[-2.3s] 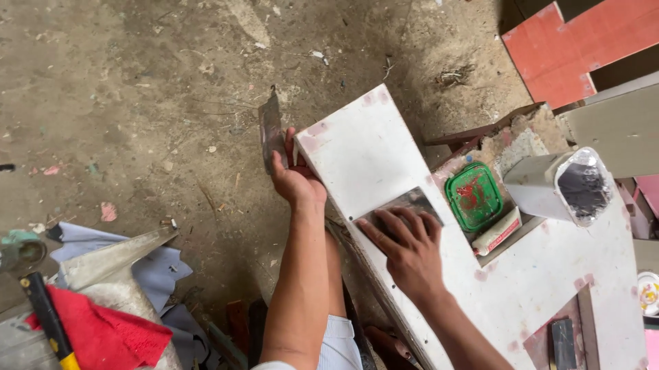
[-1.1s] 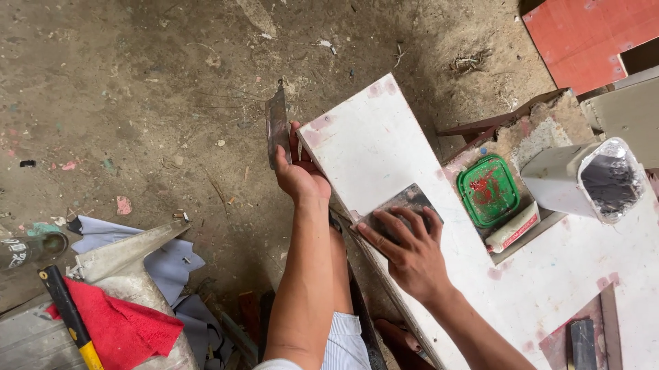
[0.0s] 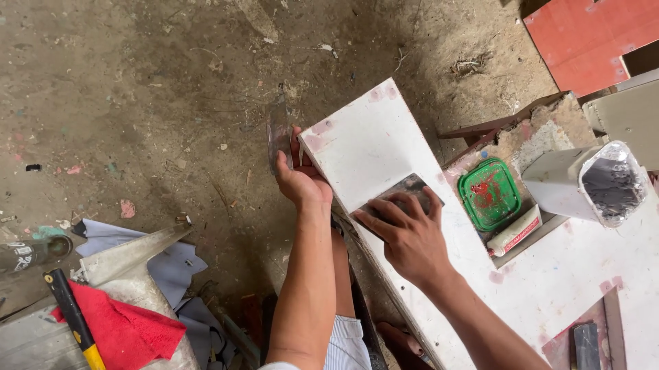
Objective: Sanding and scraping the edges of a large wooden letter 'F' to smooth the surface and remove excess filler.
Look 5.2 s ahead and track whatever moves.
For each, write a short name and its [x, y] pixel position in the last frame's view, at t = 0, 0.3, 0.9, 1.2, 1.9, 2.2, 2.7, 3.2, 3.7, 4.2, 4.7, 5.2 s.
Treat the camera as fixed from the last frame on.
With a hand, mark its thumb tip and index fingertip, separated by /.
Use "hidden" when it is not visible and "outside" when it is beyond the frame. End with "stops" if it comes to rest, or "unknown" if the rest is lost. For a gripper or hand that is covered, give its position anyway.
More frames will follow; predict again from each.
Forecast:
long narrow metal blade with hooked end: [279, 132] [279, 129] [277, 130] [273, 137] [388, 181] outside outside outside outside outside outside [412, 316]
wide rectangular metal scraper: [398, 200] [404, 213] [410, 212] [431, 234] outside outside outside outside outside outside outside outside
left hand: [282, 153]/[284, 146] [282, 153]/[283, 148] [280, 153]/[280, 150] [278, 157]/[279, 151] [320, 243]/[317, 213] outside outside outside outside outside outside [409, 280]/[409, 267]
right hand: [390, 229]/[361, 219] [396, 246]/[366, 235] [391, 241]/[364, 232] [426, 255]/[390, 247] outside outside outside outside outside outside outside outside

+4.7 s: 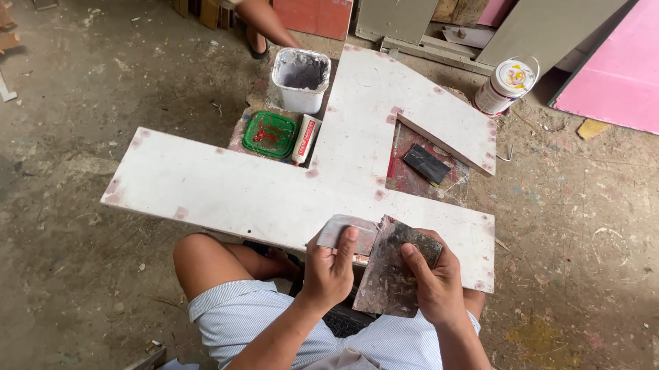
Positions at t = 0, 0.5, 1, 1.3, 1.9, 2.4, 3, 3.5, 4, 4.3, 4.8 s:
long narrow metal blade with hooked end: [355, 236] [240, 237] [202, 264] [211, 259] [217, 256] [216, 256] [218, 256] [219, 256] [217, 257] [214, 258] [212, 258]
wide rectangular metal scraper: [395, 269] [418, 238] [255, 227] [251, 226] [288, 221] [283, 212] [278, 204] [265, 209] [254, 213] [287, 217] [339, 219]
left hand: [352, 234]/[361, 241] [193, 216]/[215, 212] [166, 236]/[188, 244] [176, 231]/[199, 232] [188, 226]/[212, 227] [187, 226]/[210, 227] [189, 226]/[210, 227] [189, 225]/[210, 226] [188, 226]/[210, 226] [188, 227]/[206, 229] [186, 226]/[205, 231]
right hand: [409, 248]/[407, 238] [436, 234]/[429, 213] [264, 230]/[249, 230] [260, 225]/[248, 228] [270, 241]/[255, 235] [276, 241]/[260, 241] [258, 229]/[246, 237] [263, 228]/[261, 233] [258, 216]/[258, 212] [290, 223]/[281, 221] [324, 243]/[310, 243]

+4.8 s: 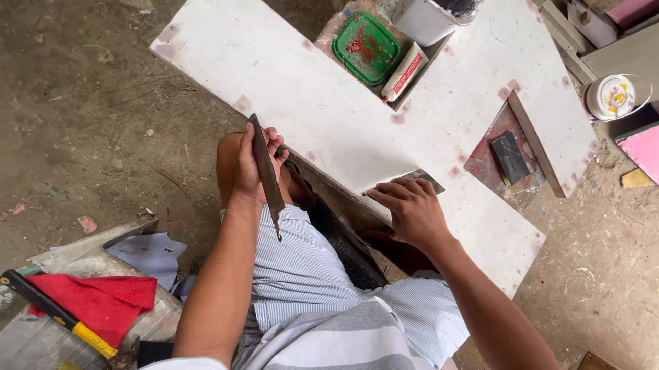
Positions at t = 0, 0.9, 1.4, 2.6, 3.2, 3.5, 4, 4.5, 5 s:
long narrow metal blade with hooked end: [266, 170] [263, 167] [264, 168] [420, 215] [416, 173] [409, 186] [303, 160] [271, 159] [274, 160]
wide rectangular metal scraper: [414, 183] [411, 195] [410, 202] [475, 247] [486, 254] [450, 242] [446, 246] [383, 204] [361, 214]
left hand: [248, 123]/[267, 136] [246, 121]/[260, 140] [246, 121]/[262, 138] [411, 173]/[408, 200] [386, 159]/[393, 159] [391, 181]/[397, 179] [284, 112]/[288, 128] [259, 116]/[260, 131] [261, 115]/[263, 132]
right hand: [386, 200]/[370, 194] [386, 223]/[370, 208] [371, 211]/[360, 198] [493, 238]/[466, 212] [512, 233]/[509, 215] [475, 225]/[469, 218] [439, 239]/[435, 223] [376, 214]/[368, 195] [360, 221]/[354, 206]

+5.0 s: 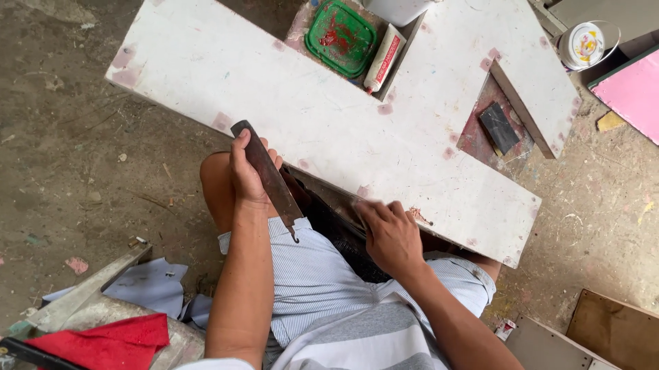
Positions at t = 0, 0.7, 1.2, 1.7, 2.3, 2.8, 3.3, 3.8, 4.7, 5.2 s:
long narrow metal blade with hooked end: [269, 175] [266, 176] [261, 179] [257, 177] [474, 214] [488, 215] [476, 199] [507, 278] [489, 172] [497, 208]
wide rectangular metal scraper: [367, 213] [364, 193] [407, 229] [412, 180] [552, 237] [584, 260] [563, 302] [555, 218] [525, 236] [538, 235]
left hand: [247, 131]/[252, 148] [244, 131]/[253, 154] [240, 134]/[251, 157] [234, 131]/[250, 152] [482, 173]/[470, 193] [500, 170]/[484, 196] [486, 153]/[469, 176] [520, 217]/[517, 242] [488, 174]/[474, 146] [521, 204]/[500, 209]
right hand: [367, 221]/[357, 206] [366, 204]/[359, 190] [411, 222]/[393, 209] [424, 184]/[402, 177] [581, 248]/[571, 214] [596, 266]/[563, 225] [586, 279]/[529, 254] [578, 193]/[536, 217] [543, 219]/[549, 208] [568, 219]/[576, 212]

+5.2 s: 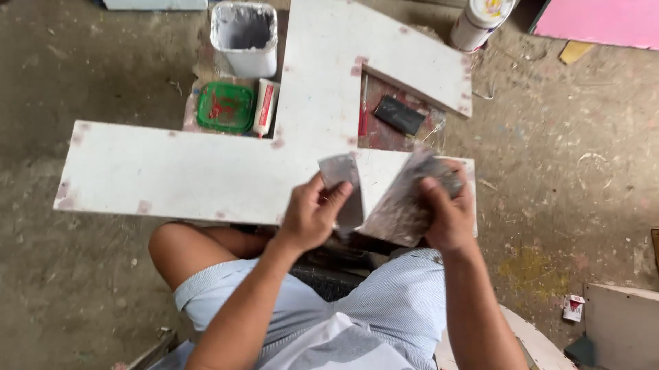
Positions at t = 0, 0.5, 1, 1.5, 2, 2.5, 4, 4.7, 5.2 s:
long narrow metal blade with hooked end: [342, 193] [344, 232] [356, 248] [238, 233] [237, 228] [273, 240] [268, 211] stops
wide rectangular metal scraper: [410, 201] [463, 211] [485, 216] [490, 222] [456, 229] [404, 222] [359, 236] stops
left hand: [356, 183]/[351, 193] [340, 242]/[323, 242] [350, 256]/[349, 259] [217, 208]/[235, 222] [213, 205]/[235, 221] [281, 222]/[286, 237] [273, 179]/[290, 182] [275, 180]/[287, 187] [274, 180]/[287, 188]
right hand: [424, 177]/[434, 168] [485, 197]/[493, 185] [508, 204]/[509, 194] [510, 217]/[507, 208] [472, 225]/[476, 194] [400, 225]/[389, 206] [349, 244]/[340, 228] [349, 255]/[337, 229] [352, 257]/[337, 232]

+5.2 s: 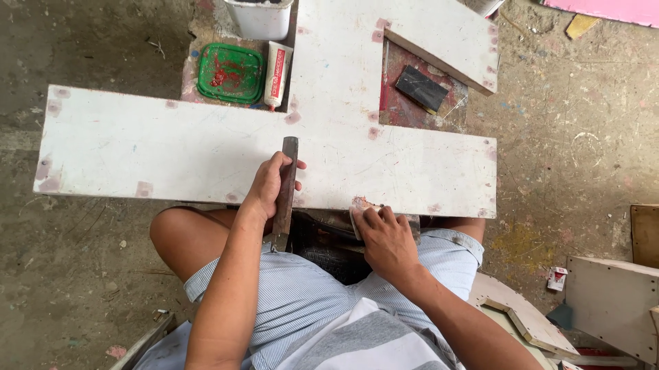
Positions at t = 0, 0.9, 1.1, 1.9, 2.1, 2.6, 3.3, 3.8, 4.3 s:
long narrow metal blade with hooked end: [285, 192] [296, 181] [364, 189] [394, 170] [384, 172] [372, 171] [430, 216] [369, 124] [392, 132]
wide rectangular metal scraper: [383, 221] [385, 215] [436, 190] [465, 198] [466, 197] [460, 205] [464, 138] [473, 180] [423, 187]
left hand: [293, 158]/[305, 166] [287, 153]/[290, 159] [351, 159]/[350, 174] [392, 147]/[394, 157] [377, 144]/[379, 157] [363, 146]/[366, 154] [429, 170]/[439, 190] [348, 116]/[350, 112] [400, 137]/[401, 138]
right hand: [374, 239]/[357, 213] [385, 222]/[365, 206] [449, 184]/[442, 167] [461, 202]/[445, 168] [463, 202]/[443, 168] [449, 214]/[425, 188] [480, 108]/[452, 147] [500, 151]/[495, 155] [437, 160]/[428, 155]

